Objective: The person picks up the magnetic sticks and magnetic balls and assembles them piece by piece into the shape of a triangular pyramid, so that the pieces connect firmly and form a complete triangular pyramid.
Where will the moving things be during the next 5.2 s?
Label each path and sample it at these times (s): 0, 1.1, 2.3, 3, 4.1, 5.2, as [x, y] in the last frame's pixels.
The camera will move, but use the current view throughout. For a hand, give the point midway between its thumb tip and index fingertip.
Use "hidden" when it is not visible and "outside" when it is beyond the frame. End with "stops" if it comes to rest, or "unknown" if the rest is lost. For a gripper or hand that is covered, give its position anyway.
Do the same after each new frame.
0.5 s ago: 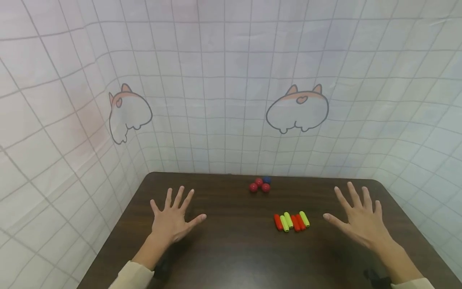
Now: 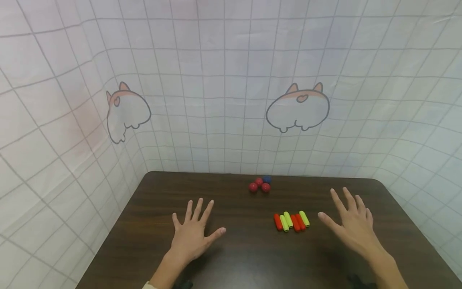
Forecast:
red magnetic ball: [253, 188] [253, 188] [253, 188] [253, 187] [250, 195] [243, 200]
yellow magnetic stick: [305, 218] [305, 218] [306, 216] [309, 215] [310, 211] [272, 205]
left hand: [219, 211] [235, 188] [248, 185] [254, 185] [251, 193] [243, 199]
right hand: [322, 198] [305, 201] [304, 211] [307, 213] [307, 209] [271, 202]

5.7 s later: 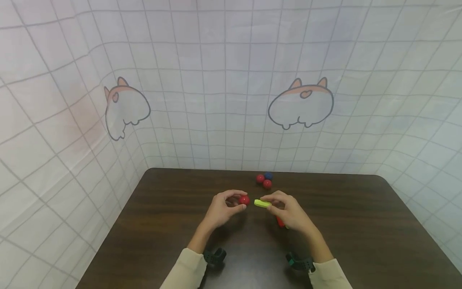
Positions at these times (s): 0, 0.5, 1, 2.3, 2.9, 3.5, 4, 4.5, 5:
red magnetic ball: [245, 201] [247, 204] [247, 206] [232, 208] [225, 209] stops
yellow magnetic stick: [263, 204] [262, 205] [260, 208] [244, 207] [237, 207] stops
left hand: [245, 199] [248, 202] [247, 204] [236, 206] [229, 208] stops
right hand: [262, 201] [262, 203] [260, 205] [274, 198] [282, 195] [278, 189] [269, 181] [264, 181] [264, 183]

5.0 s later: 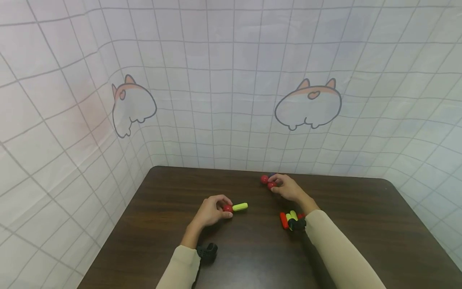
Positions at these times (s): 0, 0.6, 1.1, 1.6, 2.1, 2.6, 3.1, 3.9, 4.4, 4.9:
red magnetic ball: [228, 209] [228, 209] [228, 209] [227, 209] [229, 208] [230, 207] [233, 206] [234, 209] [234, 216] [233, 226]
red magnetic ball: [271, 185] [273, 190] [270, 188] [262, 196] [261, 201] [261, 201] [259, 203] [260, 202] [258, 205] [254, 207]
left hand: [232, 207] [232, 207] [232, 207] [231, 208] [233, 207] [235, 205] [237, 205] [239, 209] [240, 213] [242, 215]
right hand: [268, 184] [269, 189] [266, 187] [259, 195] [258, 199] [258, 200] [256, 201] [257, 200] [255, 202] [251, 205]

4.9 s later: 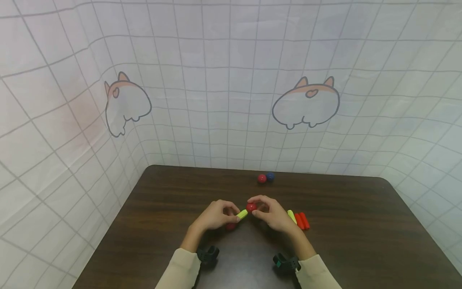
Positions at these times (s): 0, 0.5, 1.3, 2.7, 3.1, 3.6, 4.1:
red magnetic ball: [251, 207] [246, 207] [240, 204] stops
left hand: [239, 215] [238, 213] [237, 204] stops
right hand: [249, 205] [249, 204] [288, 186] [300, 212] [303, 213] [304, 212] [299, 209]

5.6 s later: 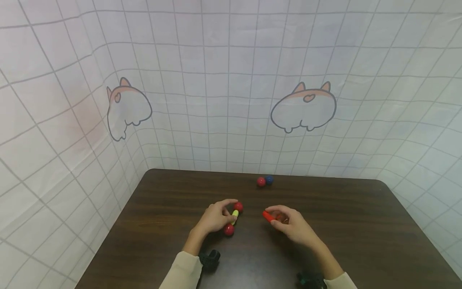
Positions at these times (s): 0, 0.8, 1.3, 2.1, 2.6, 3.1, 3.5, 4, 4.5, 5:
red magnetic ball: [229, 230] [229, 230] [229, 231] [231, 235] [237, 238] [241, 240] [242, 241] [242, 241] [245, 240] [247, 237]
yellow magnetic stick: [235, 217] [234, 218] [234, 218] [236, 221] [238, 224] stops
red magnetic stick: [269, 217] [252, 211] [250, 215] [247, 217] [247, 217] [247, 218] [246, 217] [247, 218] [247, 217] [245, 214]
right hand: [266, 214] [249, 207] [248, 212] [248, 214] [248, 215] [248, 215] [248, 214] [249, 215] [252, 213] [272, 197]

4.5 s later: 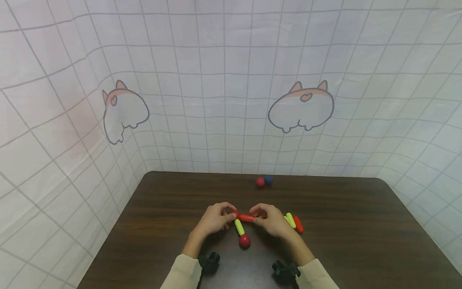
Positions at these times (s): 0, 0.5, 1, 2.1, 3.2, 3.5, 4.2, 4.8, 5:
blue magnetic ball: [269, 181] [269, 181] [269, 181] [269, 181] [268, 179] [271, 179] [276, 181] stops
red magnetic ball: [261, 182] [261, 182] [261, 182] [261, 182] [261, 182] [261, 182] [267, 186] [270, 189] [271, 189]
right hand: [251, 213] [271, 197] [284, 190] [269, 179] [264, 178] [267, 178] [273, 179] [275, 181] [275, 183]

